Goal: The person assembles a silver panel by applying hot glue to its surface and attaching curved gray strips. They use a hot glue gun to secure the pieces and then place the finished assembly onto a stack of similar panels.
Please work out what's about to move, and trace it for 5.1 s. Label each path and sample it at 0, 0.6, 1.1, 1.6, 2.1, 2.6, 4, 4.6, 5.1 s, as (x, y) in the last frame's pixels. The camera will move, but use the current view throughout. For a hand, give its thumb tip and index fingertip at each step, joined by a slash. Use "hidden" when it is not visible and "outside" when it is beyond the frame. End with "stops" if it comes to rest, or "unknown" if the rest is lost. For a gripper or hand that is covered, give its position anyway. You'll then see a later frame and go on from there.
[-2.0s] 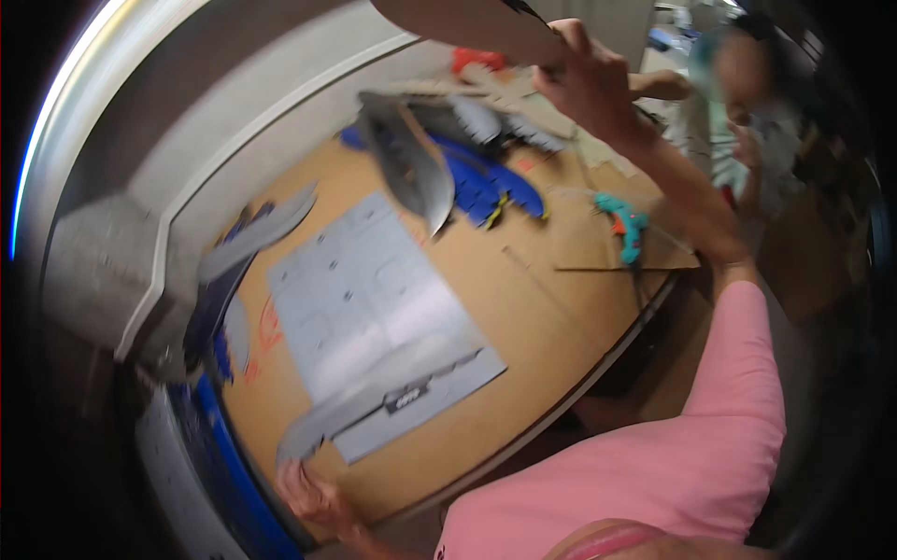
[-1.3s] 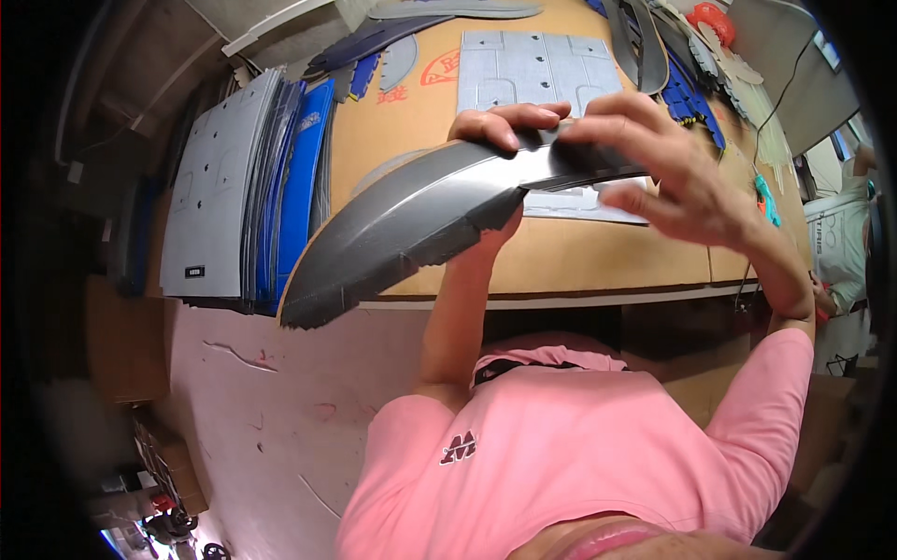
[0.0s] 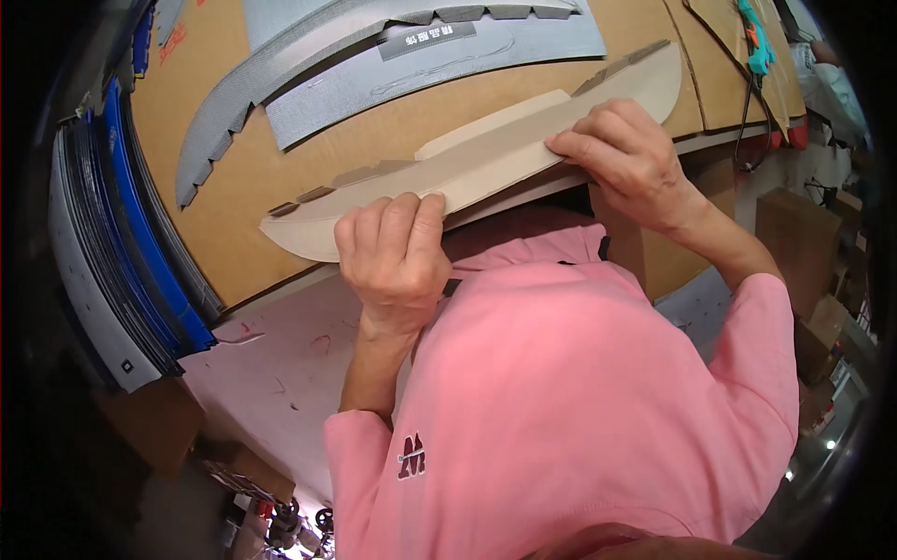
dark gray curved strip with tan backing: (484, 161) (450, 156) (466, 167) (494, 123) (449, 155) (453, 158) (468, 51) hidden hidden
left hand: (425, 213)/(434, 199) (429, 201)/(428, 190) (348, 219)/(348, 203) (273, 224)/(266, 219) (484, 177)/(500, 160) (460, 177)/(477, 152) (376, 98)/(383, 93) unknown
right hand: (581, 155)/(566, 140) (519, 154)/(490, 146) (471, 196)/(486, 178) (561, 128)/(549, 110) (588, 168)/(579, 133) (597, 135)/(589, 113) (608, 31)/outside unknown

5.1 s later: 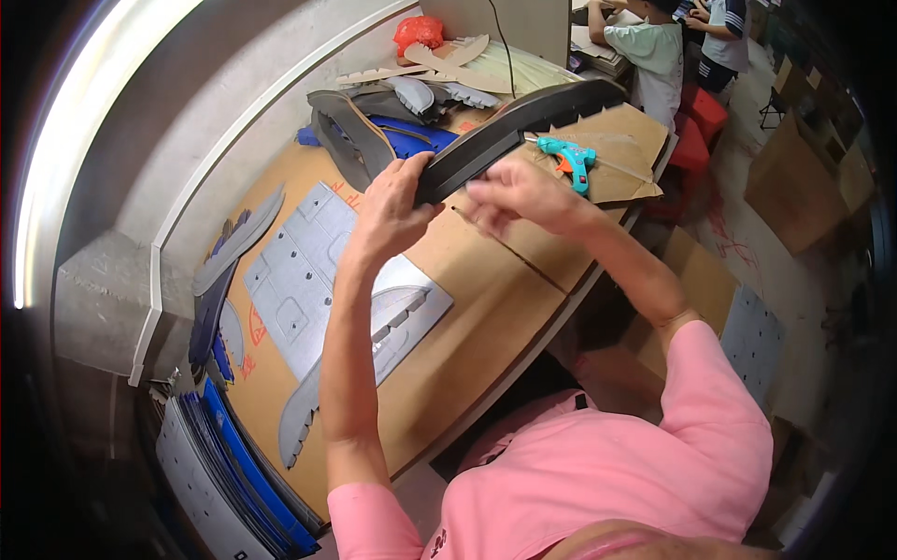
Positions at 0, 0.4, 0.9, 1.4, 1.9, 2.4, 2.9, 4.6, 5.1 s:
dark gray curved strip with tan backing: (469, 154) (466, 297) (473, 362) (484, 357) (446, 342) (362, 119) (384, 121) (389, 122) hidden
left hand: (439, 207)/(429, 156) (432, 337)/(434, 288) (459, 397)/(437, 357) (467, 388)/(461, 369) (397, 432)/(378, 410) outside outside/(230, 559) outside/(234, 518) unknown
right hand: (470, 195)/(464, 201) (511, 307)/(495, 298) (501, 353)/(493, 348) (498, 348)/(483, 323) (487, 319)/(481, 312) (341, 98)/(342, 91) (357, 107)/(364, 99) (371, 105)/(381, 96) (512, 402)/(470, 337)

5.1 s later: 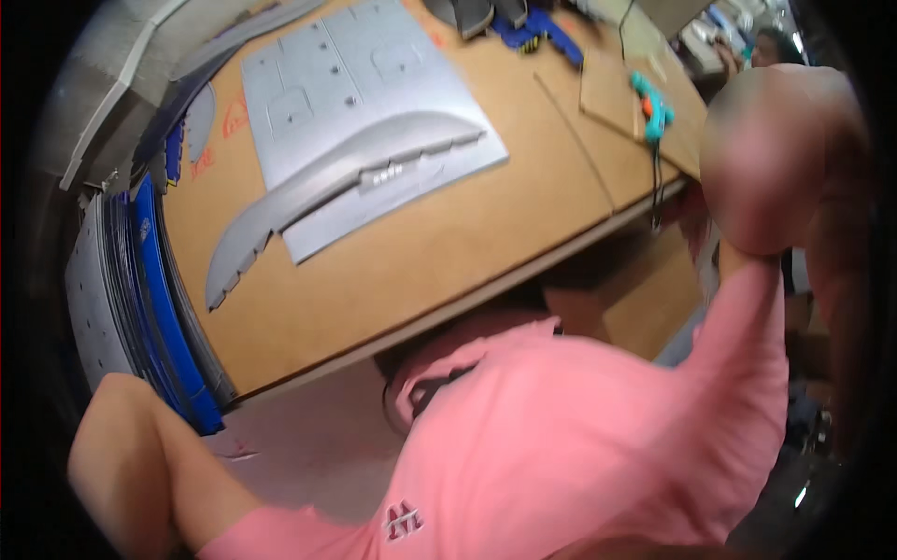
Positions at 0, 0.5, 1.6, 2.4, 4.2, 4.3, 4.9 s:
light gray curved strip with tan backing: (336, 162) (336, 162) (377, 182) (370, 201) (401, 216) (408, 206) (221, 182)
right hand: (788, 233)/(771, 147) (652, 117)/(620, 63) (433, 176)/(417, 158) (470, 197)/(438, 149) (531, 133)/(514, 117) (530, 132)/(512, 116) (647, 118)/(663, 141)

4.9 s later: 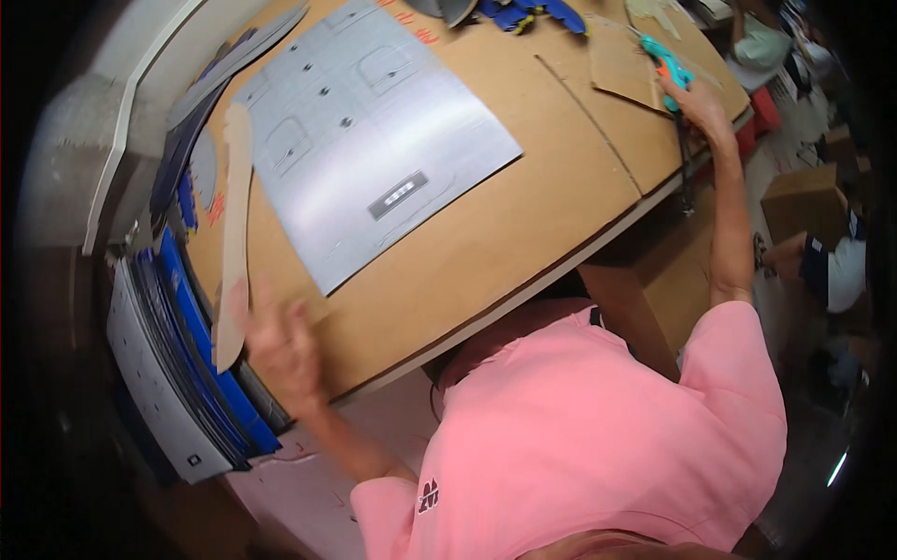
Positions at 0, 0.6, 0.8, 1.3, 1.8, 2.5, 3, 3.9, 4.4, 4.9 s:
teal hot glue gun: (670, 70) (596, 114) (497, 211) (470, 240) (471, 239) (475, 241) (483, 232) (500, 216) (532, 190) (518, 193)
left hand: (289, 311)/(258, 274) (409, 294)/(370, 257) (410, 294)/(369, 259) unknown
right hand: (659, 82)/(680, 103) (611, 154)/(593, 120) (520, 250)/(505, 215) (503, 269)/(483, 236) (504, 260)/(488, 228) (508, 269)/(496, 233) (513, 261)/(503, 223) (524, 247)/(519, 208) (546, 226)/(548, 191) (535, 229)/(534, 190)

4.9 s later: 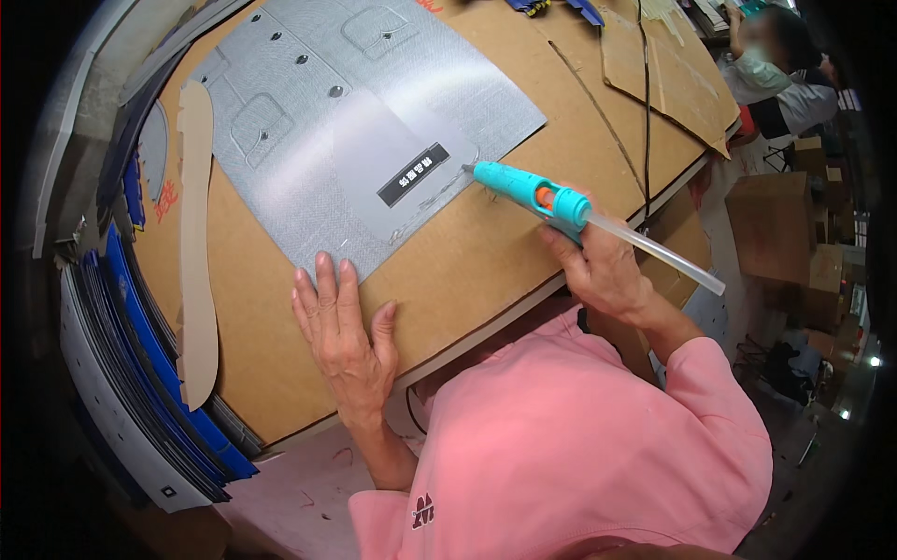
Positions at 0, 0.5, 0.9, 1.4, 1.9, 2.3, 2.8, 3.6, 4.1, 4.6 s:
light gray curved strip with tan backing: (193, 241) (193, 241) (193, 241) (193, 241) (197, 254) (213, 283) (439, 322) (319, 262) (455, 271) (463, 262)
teal hot glue gun: (535, 193) (549, 181) (547, 154) (653, 52) (650, 64) (647, 74) stops
right hand: (546, 232)/(549, 190) (555, 221)/(563, 180) (554, 195)/(560, 154) (657, 54)/(647, 77) (611, 49)/(610, 46) (484, 184)/(466, 174) (515, 251)/(458, 214) (487, 246)/(394, 180) (539, 237)/(493, 212) (546, 242)/(503, 218)

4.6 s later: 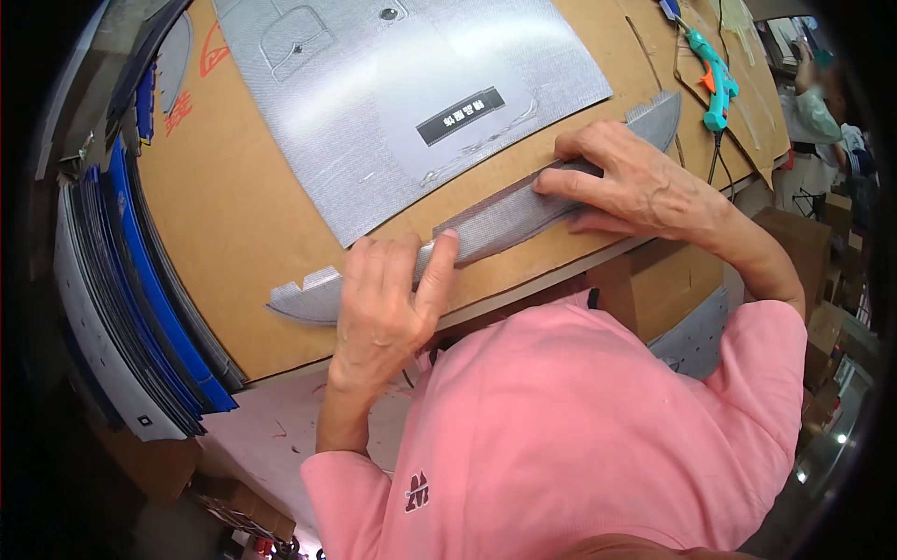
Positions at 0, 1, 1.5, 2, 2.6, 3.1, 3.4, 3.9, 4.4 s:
light gray curved strip with tan backing: (498, 221) (496, 251) (499, 216) (485, 182) (501, 174) (473, 179) (489, 178) (483, 226) (504, 244)
left hand: (437, 270)/(445, 235) (428, 281)/(435, 248) (450, 262)/(435, 232) (451, 240)/(433, 210) (460, 243)/(446, 205) (423, 256)/(413, 219) (442, 248)/(431, 214) (421, 278)/(420, 247) (430, 289)/(436, 269)
right hand: (583, 219)/(547, 183) (590, 249)/(553, 208) (594, 193)/(559, 175) (591, 166)/(552, 143) (595, 162)/(557, 134) (574, 191)/(546, 168) (595, 174)/(554, 146) (609, 205)/(560, 181) (622, 210)/(582, 190)

